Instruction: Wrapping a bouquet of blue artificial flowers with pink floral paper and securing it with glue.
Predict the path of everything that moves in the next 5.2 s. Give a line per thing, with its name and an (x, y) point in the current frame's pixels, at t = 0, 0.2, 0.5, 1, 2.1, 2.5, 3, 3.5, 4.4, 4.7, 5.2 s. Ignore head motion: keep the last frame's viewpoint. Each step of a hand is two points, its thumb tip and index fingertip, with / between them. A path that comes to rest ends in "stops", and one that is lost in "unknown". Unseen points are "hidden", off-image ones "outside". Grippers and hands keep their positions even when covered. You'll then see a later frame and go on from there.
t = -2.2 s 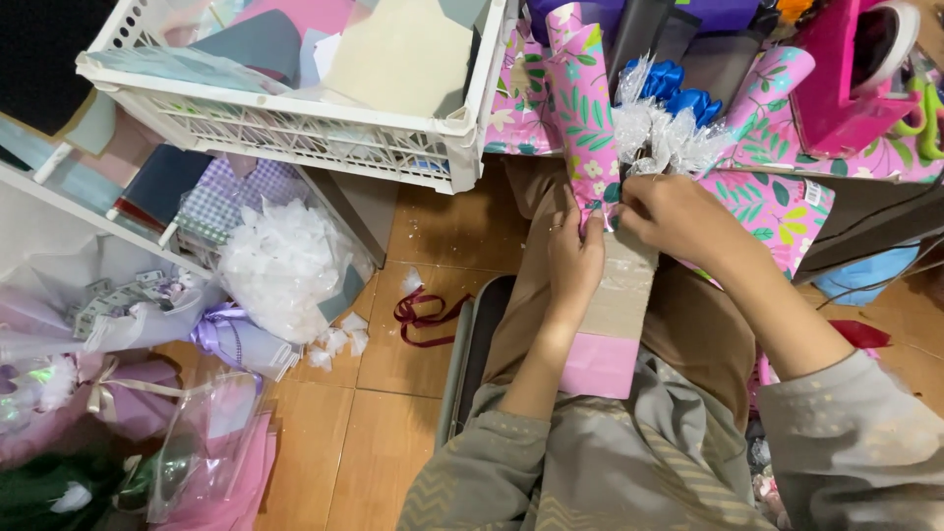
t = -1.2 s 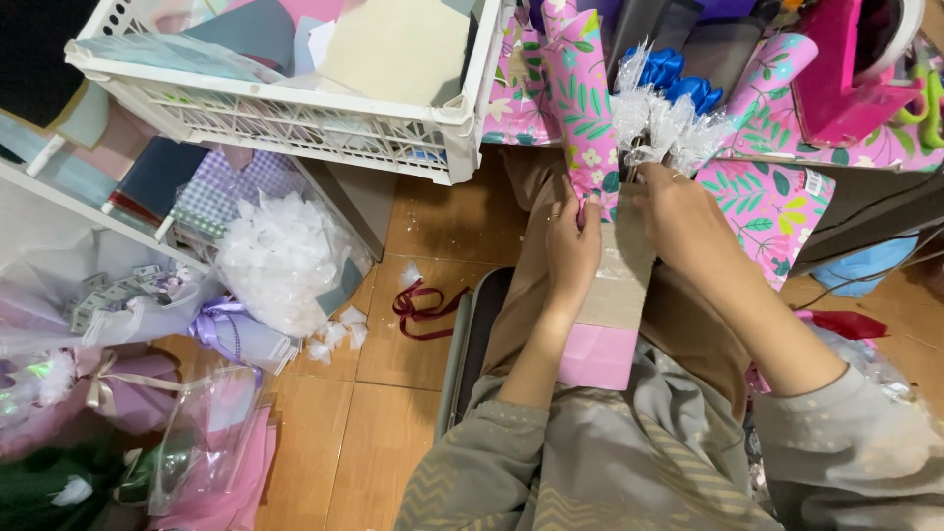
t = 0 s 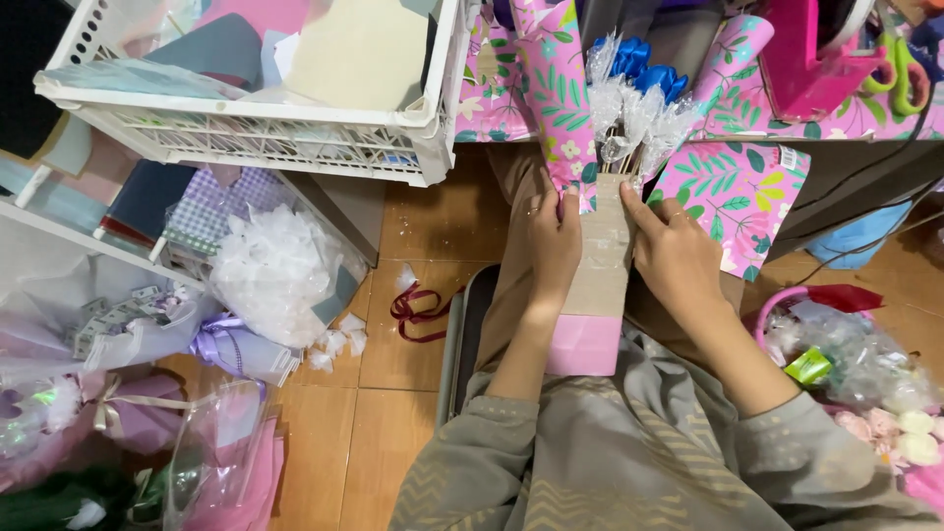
blue rose bouquet with floral wrap and cardboard handle: (611, 145) (612, 142) (613, 141) (623, 149) (604, 171) (599, 178) (582, 163) (596, 171) (622, 182) (622, 174) (619, 171)
strip of clear tape: hidden hidden hidden hidden hidden hidden hidden hidden (858, 40) (852, 43) (817, 101)
left hand: (575, 193)/(552, 171) (575, 192)/(544, 167) (554, 186)/(537, 166) (579, 203)/(568, 204) (590, 233)/(579, 211) (617, 249)/(609, 214) (600, 231)/(581, 190) (624, 238)/(601, 194) (646, 249)/(615, 212) (648, 245)/(614, 206) (655, 242)/(612, 198)
right hand: (648, 228)/(623, 191) (641, 238)/(622, 185) (579, 250)/(617, 187) (576, 278)/(590, 214) (616, 310)/(625, 232) (646, 335)/(641, 242) (755, 221)/(743, 194) (867, 39)/(867, 52) (877, 53)/(901, 44) (868, 85)/(880, 64) (824, 123)/(834, 125)

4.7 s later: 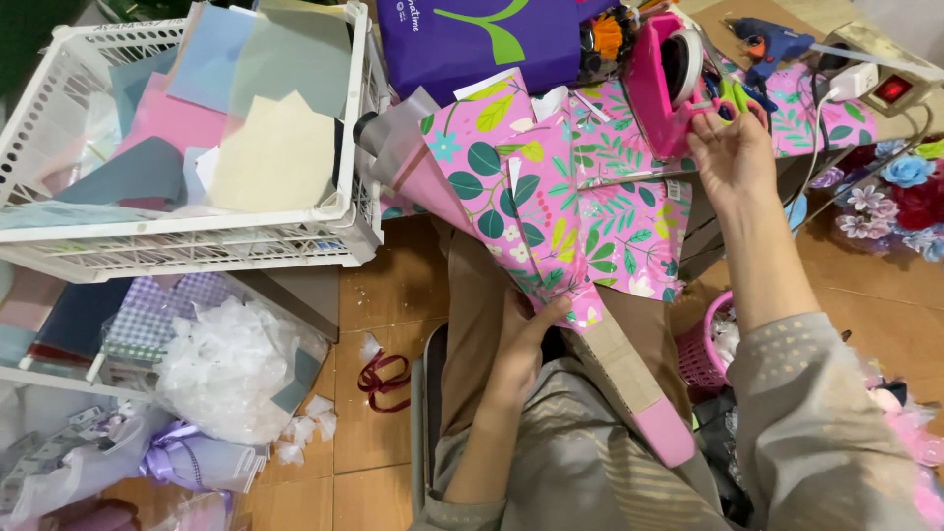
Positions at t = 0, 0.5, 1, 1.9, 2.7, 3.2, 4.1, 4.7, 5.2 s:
blue rose bouquet with floral wrap and cardboard handle: (534, 236) (530, 234) (529, 236) (533, 233) (527, 237) (539, 239) (560, 238) (562, 244) (568, 245)
strip of clear tape: (699, 100) (690, 145) (705, 129) (589, 270) (553, 291) (563, 301) (594, 295) stops
left hand: (566, 298)/(536, 263) (572, 295)/(532, 257) (560, 298)/(544, 266) (551, 298)/(546, 274) (556, 304)/(549, 275) (563, 309)/(555, 280) (587, 308)/(569, 275) (579, 309)/(563, 276) (588, 313)/(562, 277)
right hand: (720, 132)/(726, 113) (701, 162)/(708, 163) (702, 139)/(712, 145) (616, 270)/(594, 265) (569, 302)/(544, 295) (586, 296)/(553, 294) (622, 279)/(629, 279) (604, 327)/(614, 295) (601, 329)/(625, 290)

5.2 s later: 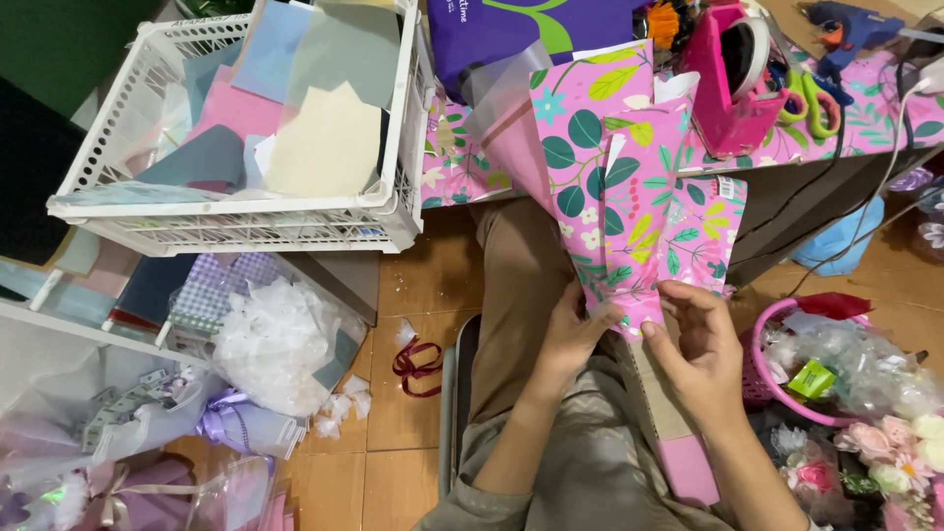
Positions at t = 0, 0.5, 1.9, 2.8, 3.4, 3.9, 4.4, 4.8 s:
blue rose bouquet with floral wrap and cardboard handle: (614, 236) (620, 235) (625, 227) (629, 229) (620, 233) (625, 230) (631, 225) (651, 208)
left hand: (631, 308)/(605, 270) (635, 308)/(599, 269) (629, 302)/(601, 269) (630, 306)/(603, 266) (624, 299)/(603, 264) (615, 297)/(593, 279) (594, 291)/(589, 286) (583, 284)/(608, 266)
right hand: (644, 325)/(672, 286) (646, 323)/(640, 298) (631, 345)/(640, 295) (640, 346)/(636, 298) (635, 352)/(630, 307) (640, 351)/(637, 309) (653, 343)/(660, 297) (690, 319)/(736, 251)

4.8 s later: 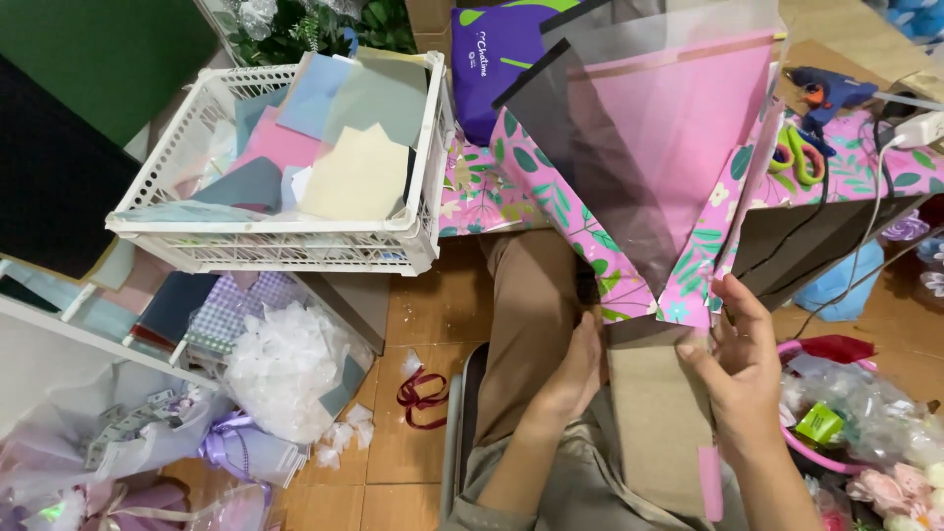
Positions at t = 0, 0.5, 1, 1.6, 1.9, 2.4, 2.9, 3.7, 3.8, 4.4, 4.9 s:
blue rose bouquet with floral wrap and cardboard handle: (649, 243) (577, 239) (661, 230) (560, 245) (566, 244) (557, 248) stops
pink floral wrapping paper sheet: (688, 264) (688, 264) (688, 264) (688, 264) (695, 251) (819, 278) (686, 275) (566, 330) (564, 338) (575, 389) (557, 351)
left hand: (587, 313)/(611, 299) (608, 329)/(580, 286) (583, 334)/(587, 317) (540, 306)/(510, 278) (540, 301)/(512, 276) (606, 359)/(612, 341) (586, 323)/(587, 292) (534, 334)/(534, 306) (514, 327)/(521, 306) (525, 365)/(533, 342) (558, 352)/(563, 317)
right hand: (686, 345)/(727, 283) (606, 375)/(637, 300) (651, 371)/(651, 324) (651, 339)/(648, 320) (641, 358)/(654, 317) (822, 339)/(829, 314) (734, 359)/(773, 294) (662, 387)/(649, 368) (667, 388)/(653, 360) (720, 413)/(655, 405) (675, 402)/(633, 374)

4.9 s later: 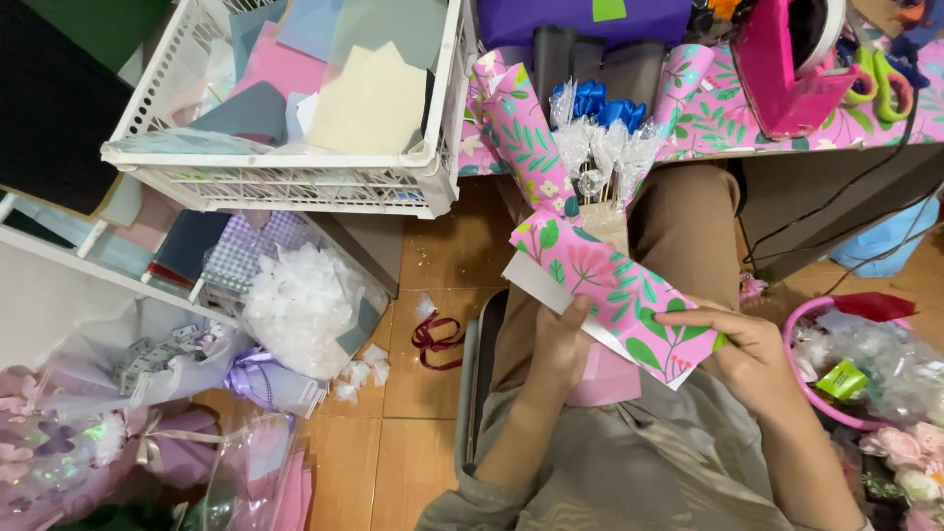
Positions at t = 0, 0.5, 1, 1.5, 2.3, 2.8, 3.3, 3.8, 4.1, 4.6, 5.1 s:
blue rose bouquet with floral wrap and cardboard handle: (594, 184) (594, 184) (594, 184) (594, 184) (594, 184) (589, 182) (598, 179) (610, 167) (606, 181) (614, 185) (626, 184)
pink floral wrapping paper sheet: (612, 298) (596, 305) (674, 307) (756, 233) (909, 206) (857, 206) (840, 186) (783, 108) (727, 137) (726, 133) (745, 128)
left hand: (586, 299)/(592, 262) (558, 280)/(571, 278) (640, 291)/(655, 296) (548, 219)/(540, 187) (495, 226)/(471, 188) (565, 228)/(520, 203) (579, 225)/(576, 213) (590, 216)/(565, 203) (601, 226)/(564, 213) (613, 215)/(592, 201) (643, 235)/(623, 221)
right hand: (706, 354)/(664, 324) (700, 369)/(655, 359) (653, 358)/(669, 370) (723, 309)/(721, 294) (804, 283)/(825, 275) (750, 285)/(761, 260) (709, 273)/(722, 253) (645, 219)/(666, 202) (630, 229)/(643, 213) (632, 221)/(645, 199) (645, 219)/(661, 200)

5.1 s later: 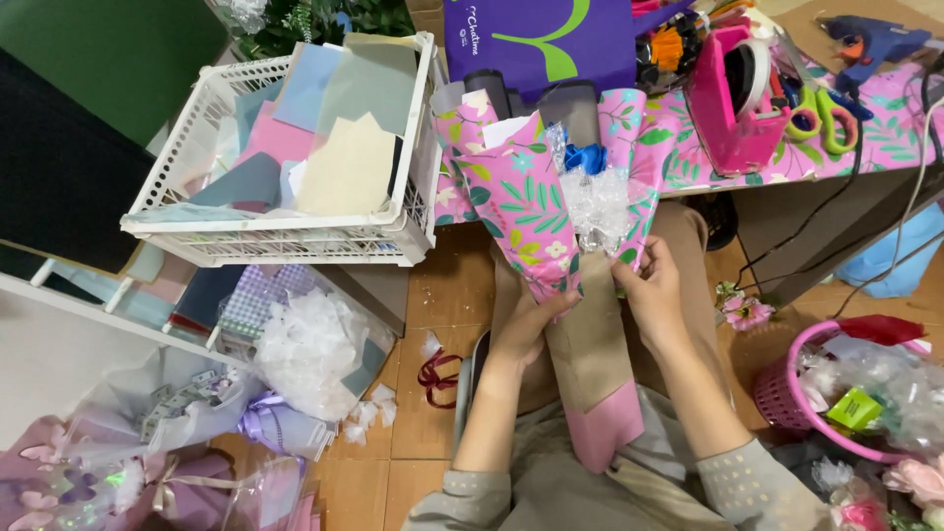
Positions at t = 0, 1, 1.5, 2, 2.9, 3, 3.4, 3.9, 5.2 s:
blue rose bouquet with floral wrap and cardboard handle: (572, 239) (518, 261) (514, 270) (531, 253) (545, 256) (547, 255) (540, 253) (557, 253) (557, 252)
pink floral wrapping paper sheet: (643, 199) (620, 161) (611, 155) (622, 151) (627, 151) (628, 151) (636, 145) (641, 167) (610, 174)
left hand: (594, 285)/(581, 270) (614, 336)/(600, 318) (615, 340)/(603, 327) (607, 343)/(594, 325) (613, 349)/(598, 327) (616, 345)/(602, 324) (616, 347)/(607, 331) (608, 345)/(598, 327) (606, 318)/(593, 297)
right hand: (614, 262)/(628, 243) (632, 279)/(639, 273) (621, 284)/(629, 279) (624, 270)/(631, 250) (627, 278)/(632, 256) (627, 280)/(634, 257) (629, 279)/(634, 257) (643, 273)/(644, 257) (625, 255)/(623, 239)

